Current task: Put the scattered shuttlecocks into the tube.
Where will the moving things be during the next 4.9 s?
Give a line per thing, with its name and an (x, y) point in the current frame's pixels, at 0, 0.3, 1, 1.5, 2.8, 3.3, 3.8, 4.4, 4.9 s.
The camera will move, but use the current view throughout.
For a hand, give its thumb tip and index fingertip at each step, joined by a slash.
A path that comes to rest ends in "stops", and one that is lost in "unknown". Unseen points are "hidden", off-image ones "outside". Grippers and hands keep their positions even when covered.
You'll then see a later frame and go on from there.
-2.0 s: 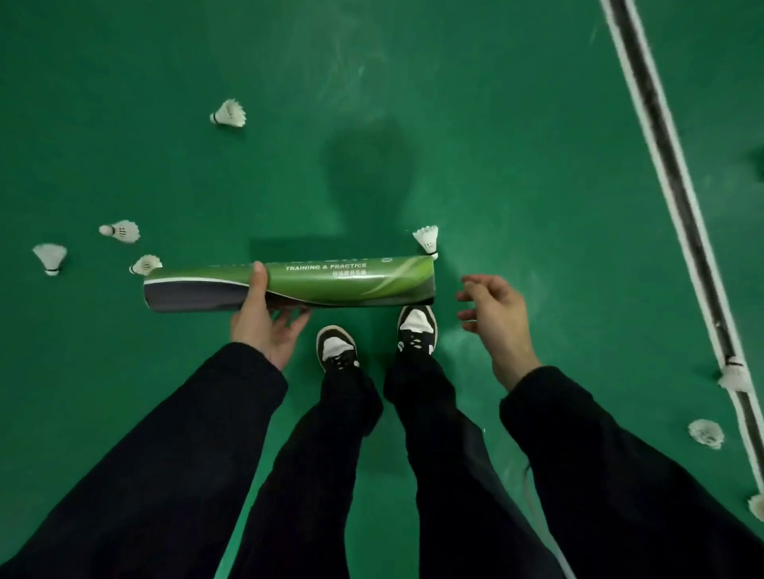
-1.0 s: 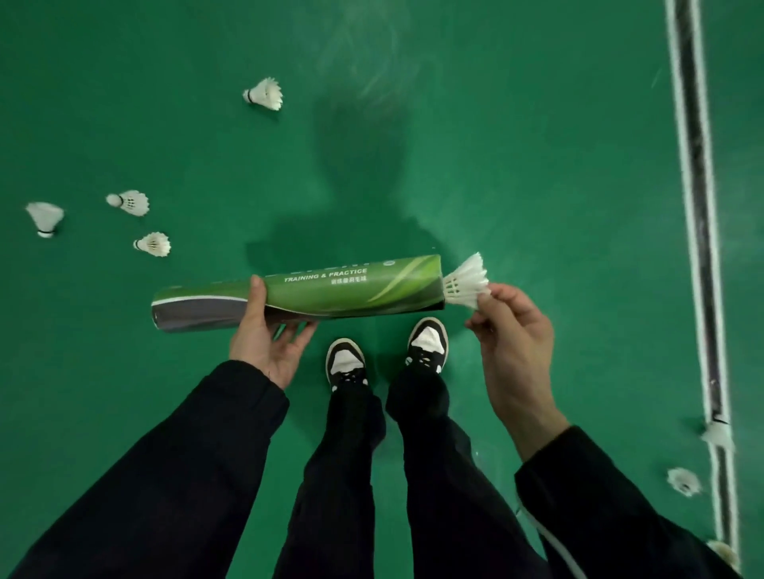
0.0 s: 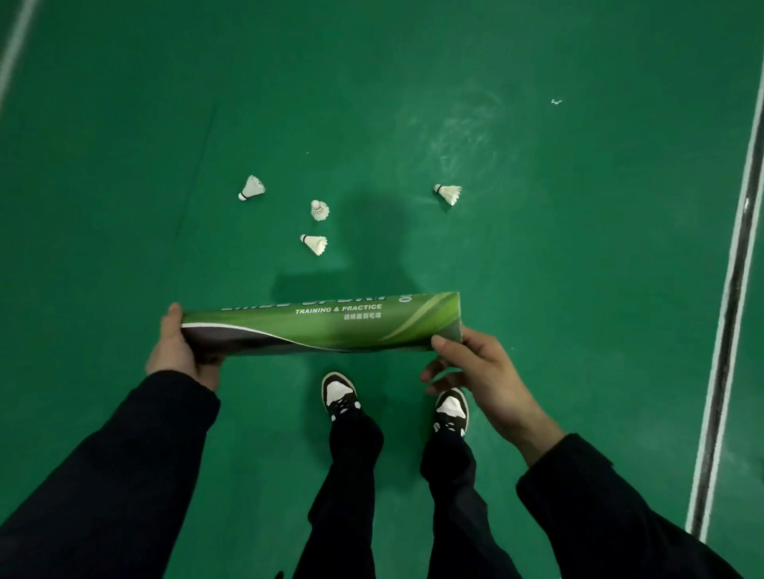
green and black shuttlecock tube: (321, 325) (303, 337) (296, 330) (289, 353) (176, 226) (209, 255) (210, 286) (129, 204) outside
left hand: (181, 297)/(191, 314) (166, 326)/(179, 344) (155, 360)/(181, 379) (197, 398)/(220, 406) (71, 251)/(90, 273) (113, 265)/(128, 288) (134, 292)/(139, 311) (22, 235)/(48, 269) outside
right hand: (431, 343)/(420, 346) (405, 338)/(401, 348) (399, 292)/(395, 302) (350, 329)/(371, 286) (238, 169)/(250, 197) (276, 166)/(276, 178) (301, 241)/(305, 245) (215, 132)/(220, 151) outside

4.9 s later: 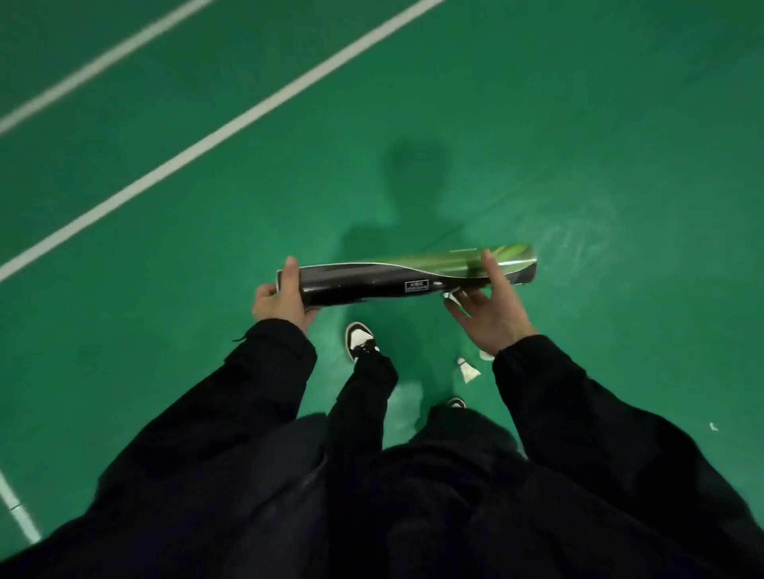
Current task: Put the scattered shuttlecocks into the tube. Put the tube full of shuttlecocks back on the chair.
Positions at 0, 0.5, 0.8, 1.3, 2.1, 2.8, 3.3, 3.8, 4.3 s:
green and black shuttlecock tube: (407, 275) (201, 22) outside outside outside outside outside outside outside
left hand: (295, 262)/(293, 283) (41, 44)/(78, 82) outside outside outside outside outside outside outside
right hand: (480, 254)/(466, 265) outside/(253, 2) outside outside outside outside outside outside outside

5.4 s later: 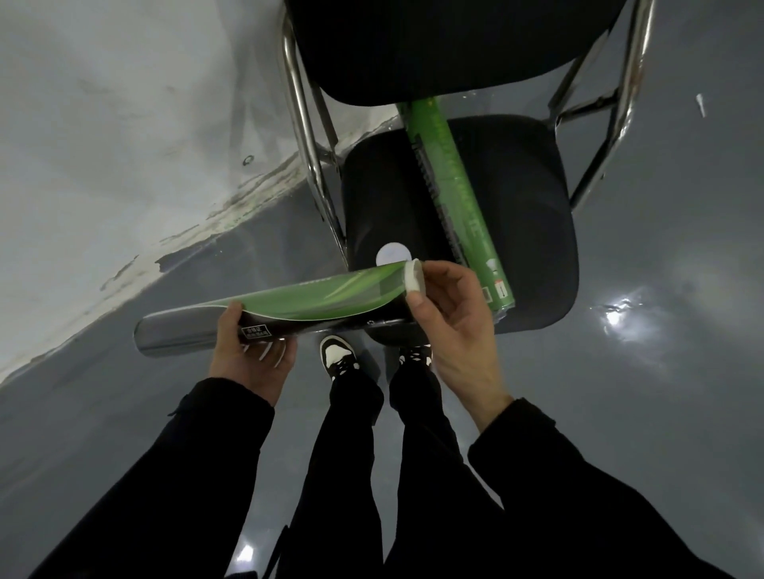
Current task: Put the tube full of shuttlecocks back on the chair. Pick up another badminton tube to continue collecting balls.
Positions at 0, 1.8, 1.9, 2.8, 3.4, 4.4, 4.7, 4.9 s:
green and black shuttlecock tube: (281, 310) (378, 303) (382, 305) (533, 195) stops
green shuttlecock tube with barcode: (457, 203) (457, 203) (457, 203) (457, 203) (450, 199) (564, 472) outside outside
white round tube cap: (414, 278) hidden hidden hidden hidden hidden (571, 408) (571, 408)
right hand: (410, 296)/(421, 270) (478, 211)/(469, 233) (488, 259)/(495, 265) (529, 280)/(556, 274) (475, 286)/(495, 249) outside outside outside

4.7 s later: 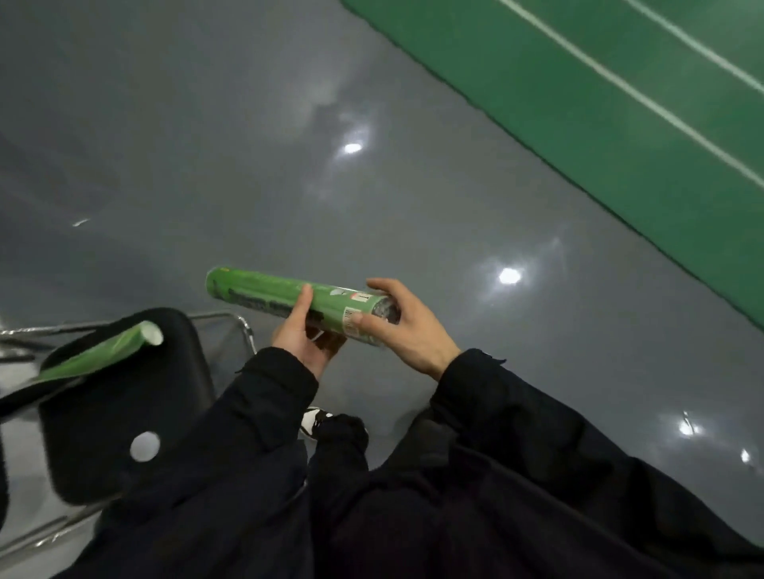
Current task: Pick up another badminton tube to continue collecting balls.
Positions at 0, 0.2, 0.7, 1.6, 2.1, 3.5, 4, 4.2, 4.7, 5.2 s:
green shuttlecock tube with barcode: (303, 302) (449, 275) outside outside outside outside outside outside outside outside
left hand: (313, 288)/(327, 299) (448, 256)/(458, 276) (741, 138)/(745, 179) outside outside outside outside outside outside outside
right hand: (350, 318)/(368, 282) (497, 332)/(527, 247) outside outside outside outside outside outside outside outside

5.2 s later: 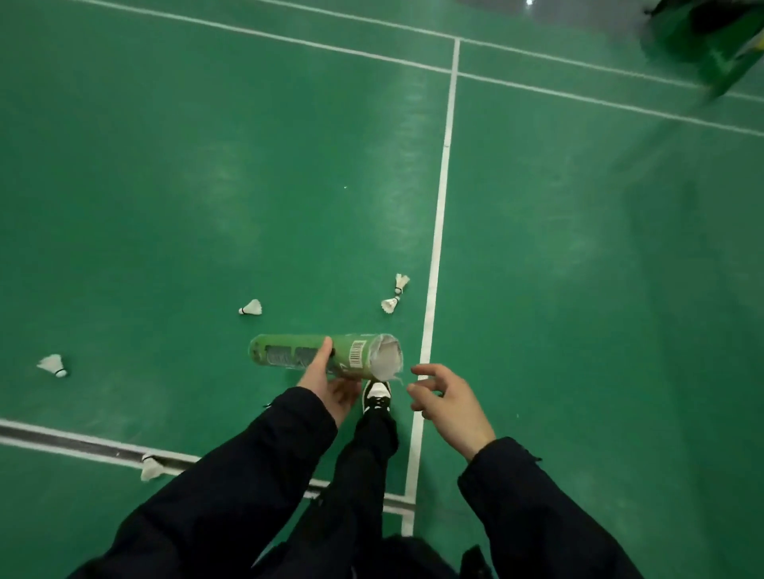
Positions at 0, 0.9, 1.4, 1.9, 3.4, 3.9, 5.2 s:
green shuttlecock tube with barcode: (325, 353) (349, 269) (328, 294) (328, 304) (333, 314) (335, 313) (230, 380)
white feather shuttlecock: (401, 283) (399, 283) (369, 279) (358, 287) hidden hidden hidden
white feather shuttlecock: (390, 304) (390, 304) (390, 304) (390, 304) (363, 294) (364, 296) hidden
left hand: (334, 337)/(351, 358) (355, 270)/(356, 273) (338, 290)/(337, 292) (333, 299)/(334, 298) (336, 308)/(337, 310) (338, 307)/(341, 308) (248, 361)/(241, 368)
right hand: (410, 386)/(411, 372) (401, 283)/(406, 271) (372, 290)/(369, 288) (365, 305)/(353, 301) (369, 301)/(365, 297) (365, 311)/(361, 310) (275, 328)/(275, 331)

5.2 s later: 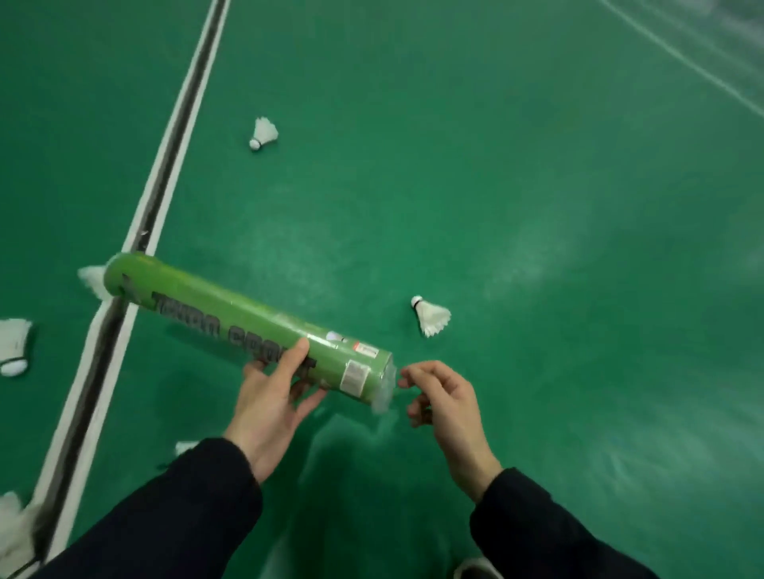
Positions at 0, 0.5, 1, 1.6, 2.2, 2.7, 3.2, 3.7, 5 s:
green shuttlecock tube with barcode: (248, 327) (248, 321) (71, 451) outside outside outside outside outside outside
white feather shuttlecock: (430, 315) (423, 313) (287, 386) hidden hidden hidden hidden hidden hidden
white feather shuttlecock: (186, 449) (186, 449) (186, 449) (186, 449) (186, 449) (162, 437) hidden hidden hidden
white feather shuttlecock: (14, 531) (14, 531) (14, 531) (14, 531) (14, 531) (14, 531) (14, 531) (14, 531) outside
left hand: (302, 347)/(292, 342) (293, 333)/(283, 334) (131, 434)/(156, 423) outside/(21, 529) outside outside outside/(20, 561) outside outside
right hand: (411, 377)/(403, 380) (417, 320)/(415, 314) (306, 422)/(306, 427) outside (140, 492)/(115, 480) (179, 436)/(163, 439) outside outside outside

